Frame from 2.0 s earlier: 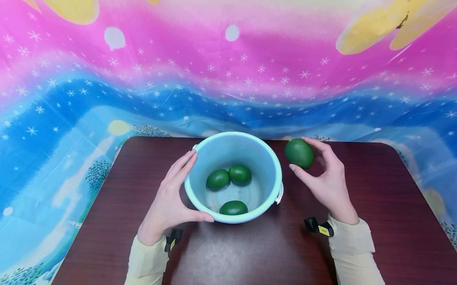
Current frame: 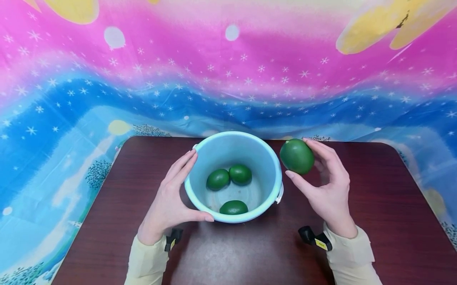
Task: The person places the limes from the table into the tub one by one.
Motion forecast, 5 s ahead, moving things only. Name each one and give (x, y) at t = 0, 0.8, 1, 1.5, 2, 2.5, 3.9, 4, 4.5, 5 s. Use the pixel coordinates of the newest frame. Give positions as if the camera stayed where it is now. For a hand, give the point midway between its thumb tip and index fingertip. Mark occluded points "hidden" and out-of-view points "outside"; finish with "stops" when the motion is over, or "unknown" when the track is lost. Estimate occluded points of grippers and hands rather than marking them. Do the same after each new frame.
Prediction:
green lime: (297, 157) (288, 161) (285, 163) (272, 168) (248, 192) stops
right hand: (300, 158) (292, 165) (289, 167) (277, 172) (275, 174) (277, 171) (285, 166) (286, 167) (291, 165) (290, 164)

